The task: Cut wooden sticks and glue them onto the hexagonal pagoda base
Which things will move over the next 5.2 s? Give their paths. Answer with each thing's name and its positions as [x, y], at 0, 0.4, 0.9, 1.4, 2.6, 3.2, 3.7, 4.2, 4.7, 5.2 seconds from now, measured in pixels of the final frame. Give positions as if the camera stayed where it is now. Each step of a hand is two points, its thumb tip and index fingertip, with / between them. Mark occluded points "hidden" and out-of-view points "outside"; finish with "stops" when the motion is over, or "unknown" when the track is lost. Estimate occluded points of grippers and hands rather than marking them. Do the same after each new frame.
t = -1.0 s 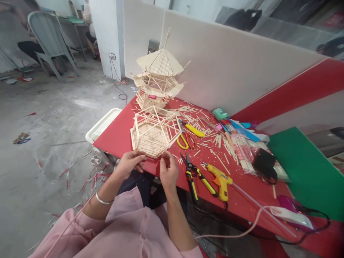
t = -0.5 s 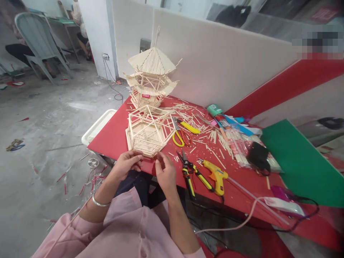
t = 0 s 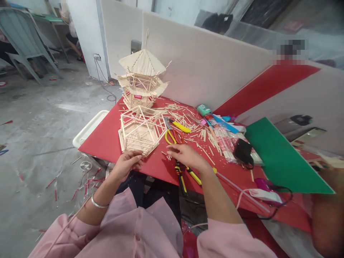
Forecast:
long wooden stick: hidden hidden hidden hidden hidden [128, 198] [119, 189] [127, 189] [125, 188] [123, 184]
left hand: [143, 156]/[143, 154] [146, 156]/[144, 155] [146, 156]/[145, 156] [145, 155]/[147, 158] [147, 157]/[152, 165] [141, 179]/[144, 182] [129, 167]/[129, 168] [137, 168]/[135, 170] [135, 167]/[133, 168] [132, 164]/[130, 164]
right hand: [167, 152]/[165, 149] [167, 129]/[165, 129] [161, 124]/[159, 125] [161, 111]/[161, 113] unknown

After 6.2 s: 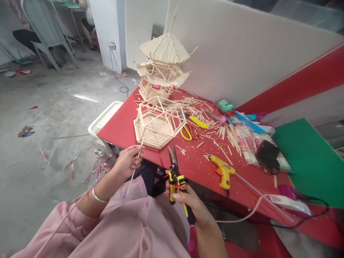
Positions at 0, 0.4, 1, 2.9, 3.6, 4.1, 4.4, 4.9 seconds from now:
black and yellow snips: [177, 181] [189, 166] [191, 155] [185, 150] stops
yellow hot glue gun: [223, 171] [223, 171] [223, 171] [223, 171] [233, 166] [229, 174] stops
long wooden stick: [135, 166] [139, 163] [136, 167] [176, 146] [177, 141] [178, 140] [176, 147] [176, 147]
short wooden stick piece: hidden hidden hidden [209, 157] [207, 157] [206, 156] [206, 156] [167, 156]
left hand: [144, 148]/[142, 149] [146, 148]/[142, 151] [144, 147]/[140, 151] [177, 151]/[181, 143] [175, 148]/[182, 140] [176, 152]/[185, 147] [180, 159]/[189, 156] [170, 156]/[168, 159]
right hand: [175, 193]/[168, 184] [183, 172]/[193, 159] [185, 162]/[199, 152] [212, 157]/[210, 153] [228, 168]/[233, 165] [212, 156]/[209, 155] [213, 157]/[209, 157] [169, 160]/[165, 155]

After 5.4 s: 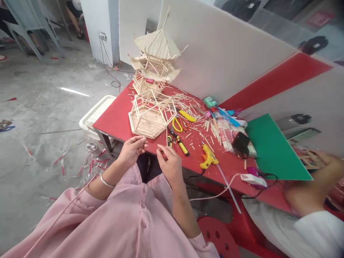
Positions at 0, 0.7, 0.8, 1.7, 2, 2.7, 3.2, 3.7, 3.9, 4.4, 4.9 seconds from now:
yellow hot glue gun: [209, 157] [209, 157] [209, 157] [208, 149] [209, 157] [191, 148] [161, 136] [156, 132] stops
short wooden stick piece: [144, 140] [152, 141] [152, 141] [143, 133] [141, 131] [140, 131] stops
left hand: [147, 138]/[144, 139] [154, 141]/[152, 141] [155, 140]/[153, 142] [147, 132]/[144, 133] [143, 131]/[141, 133] [141, 129]/[140, 132] stops
right hand: [158, 150]/[155, 145] [157, 145]/[153, 139] [156, 144]/[152, 139] [205, 154]/[205, 153] [204, 160]/[205, 166] [177, 154]/[185, 152] [158, 142]/[166, 135] [159, 138]/[162, 131] [159, 138]/[162, 133] [160, 138]/[161, 136] [159, 138]/[162, 132]

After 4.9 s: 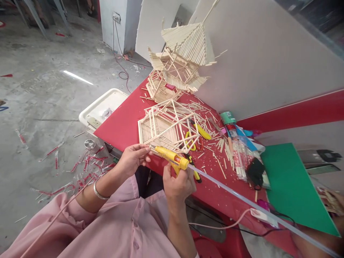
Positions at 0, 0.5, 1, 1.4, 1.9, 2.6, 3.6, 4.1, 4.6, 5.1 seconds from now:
yellow hot glue gun: [173, 158] [174, 159] [174, 159] [171, 158] [173, 158] [172, 159] [193, 172] [191, 172] [174, 166] [170, 160]
right hand: [173, 161]/[179, 157] [172, 162]/[181, 157] [171, 161]/[180, 161] [169, 160]/[179, 157] [170, 161]/[180, 158] [169, 161]/[178, 160] [179, 171]/[186, 179] [178, 174]/[186, 182] [168, 168]/[171, 168] [165, 163]/[167, 163]

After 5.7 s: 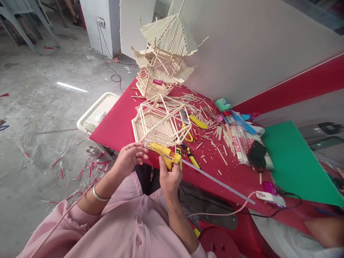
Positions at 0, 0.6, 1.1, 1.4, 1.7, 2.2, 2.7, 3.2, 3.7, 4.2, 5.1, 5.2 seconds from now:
yellow hot glue gun: [167, 154] [168, 154] [169, 156] [169, 157] [169, 157] [168, 157] [169, 158] [172, 161] [170, 160] [167, 159] stops
right hand: [161, 157]/[165, 157] [162, 157]/[166, 157] [163, 159]/[166, 159] [162, 160]/[167, 159] [162, 160]/[166, 160] [163, 161]/[166, 160] [163, 161]/[166, 160] [166, 164]/[166, 168] [164, 164]/[164, 165] stops

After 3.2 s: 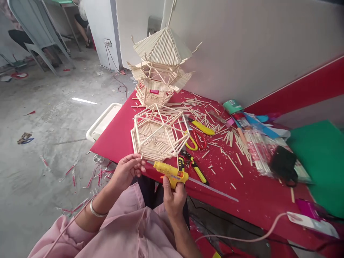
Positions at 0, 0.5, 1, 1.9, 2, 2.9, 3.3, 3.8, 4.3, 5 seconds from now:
yellow hot glue gun: [172, 173] [170, 172] [167, 171] [167, 171] [166, 171] [233, 178] [230, 174] [227, 180] stops
left hand: [142, 159]/[141, 158] [143, 161]/[142, 159] [143, 160]/[142, 159] [142, 156]/[142, 160] [142, 156]/[142, 161] [147, 160]/[143, 162] [147, 161]/[144, 165] [148, 163]/[144, 169] [146, 160]/[143, 166] [144, 157]/[140, 163]
right hand: [165, 177]/[166, 180] [163, 177]/[165, 177] [161, 175]/[164, 177] [161, 175]/[163, 177] [161, 175]/[163, 176] [230, 181]/[226, 188] [229, 178]/[229, 183] [169, 180]/[166, 175] [152, 178]/[148, 173] [149, 172]/[145, 169]

